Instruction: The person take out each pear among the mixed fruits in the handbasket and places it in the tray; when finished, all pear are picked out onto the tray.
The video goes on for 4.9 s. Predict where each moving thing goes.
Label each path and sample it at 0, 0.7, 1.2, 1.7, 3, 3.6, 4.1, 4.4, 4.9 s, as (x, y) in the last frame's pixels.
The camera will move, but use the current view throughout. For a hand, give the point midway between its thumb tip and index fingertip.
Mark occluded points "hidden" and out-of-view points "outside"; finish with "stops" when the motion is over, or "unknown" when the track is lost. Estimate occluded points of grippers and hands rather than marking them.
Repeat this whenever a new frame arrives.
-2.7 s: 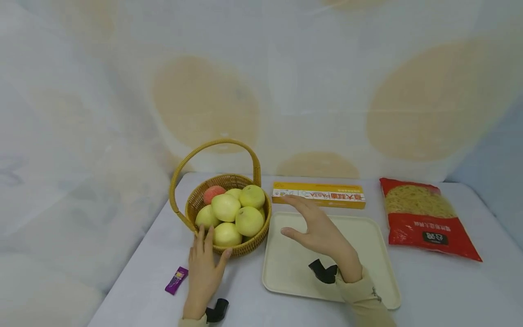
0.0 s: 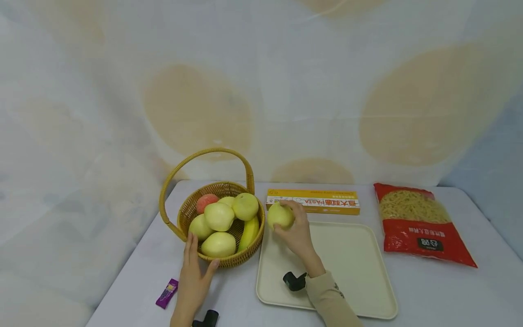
yellow-green pear: (280, 216) (277, 224) (278, 228) stops
yellow-green pear: (245, 206) (245, 206) (245, 206) (244, 206) (257, 211) (287, 207) (304, 211) (304, 218) (304, 227)
right hand: (278, 214) (274, 222) (261, 212) (242, 206) (257, 208) (289, 205) (304, 208) (305, 213) (304, 221)

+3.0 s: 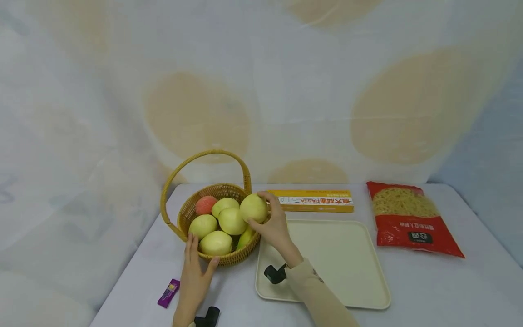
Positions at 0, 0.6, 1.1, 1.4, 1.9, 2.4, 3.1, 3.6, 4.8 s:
yellow-green pear: (254, 209) (283, 204) (299, 209) (300, 215) (300, 224) stops
yellow-green pear: (232, 221) (232, 221) (232, 221) (232, 221) (232, 221) (232, 221) (232, 221) (231, 220) (255, 214)
right hand: (254, 207) (285, 203) (300, 206) (300, 211) (300, 218) (297, 210) (249, 224) (229, 222) (257, 213)

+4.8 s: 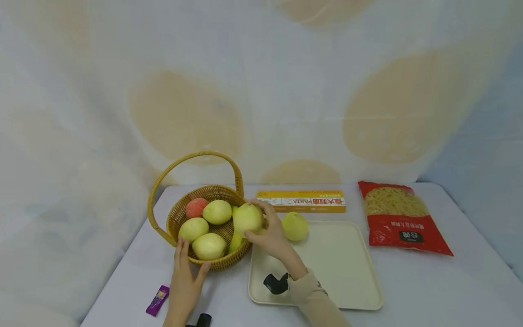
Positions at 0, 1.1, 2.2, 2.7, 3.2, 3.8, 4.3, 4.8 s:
yellow-green pear: (248, 219) (316, 208) (321, 225) stops
right hand: (250, 216) (319, 203) (321, 217) (326, 210) (286, 209) (218, 234) (206, 235) (201, 245)

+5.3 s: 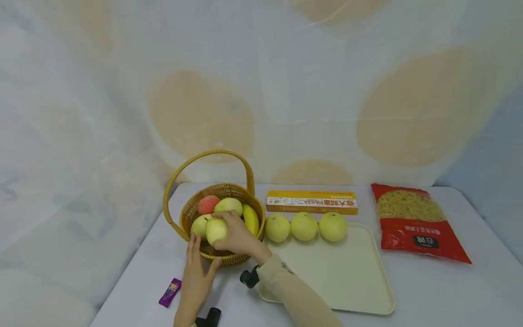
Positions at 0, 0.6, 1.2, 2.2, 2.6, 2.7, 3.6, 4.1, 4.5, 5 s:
yellow-green pear: (218, 232) (230, 224) (284, 213) (362, 208) (364, 213) (364, 213) (360, 228) stops
right hand: (214, 229) (229, 217) (284, 208) (364, 201) (367, 206) (366, 207) (361, 216) (370, 207) (367, 200) (345, 202)

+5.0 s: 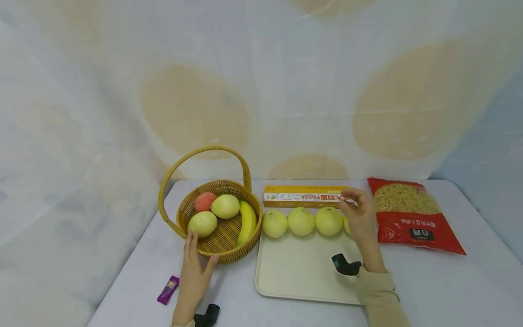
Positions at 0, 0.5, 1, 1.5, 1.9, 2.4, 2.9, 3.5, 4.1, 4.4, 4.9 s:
yellow-green pear: (226, 206) (226, 206) (226, 206) (226, 206) (224, 208) (223, 207) (222, 209) (218, 228) (217, 213) (219, 208) (231, 208)
right hand: (342, 197) (320, 200) (264, 212) (235, 203) (223, 199) (218, 200) (222, 207) (213, 228) (211, 215) (215, 209) (229, 198)

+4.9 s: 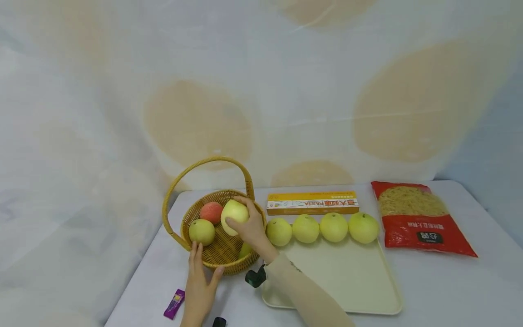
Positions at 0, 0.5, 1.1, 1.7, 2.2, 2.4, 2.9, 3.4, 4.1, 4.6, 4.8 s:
yellow-green pear: (235, 217) (271, 224) (283, 233) (279, 258) stops
right hand: (232, 207) (267, 214) (279, 224) (280, 234) (272, 232) (254, 232) (236, 228) (214, 225) (203, 225) (200, 236) (202, 243)

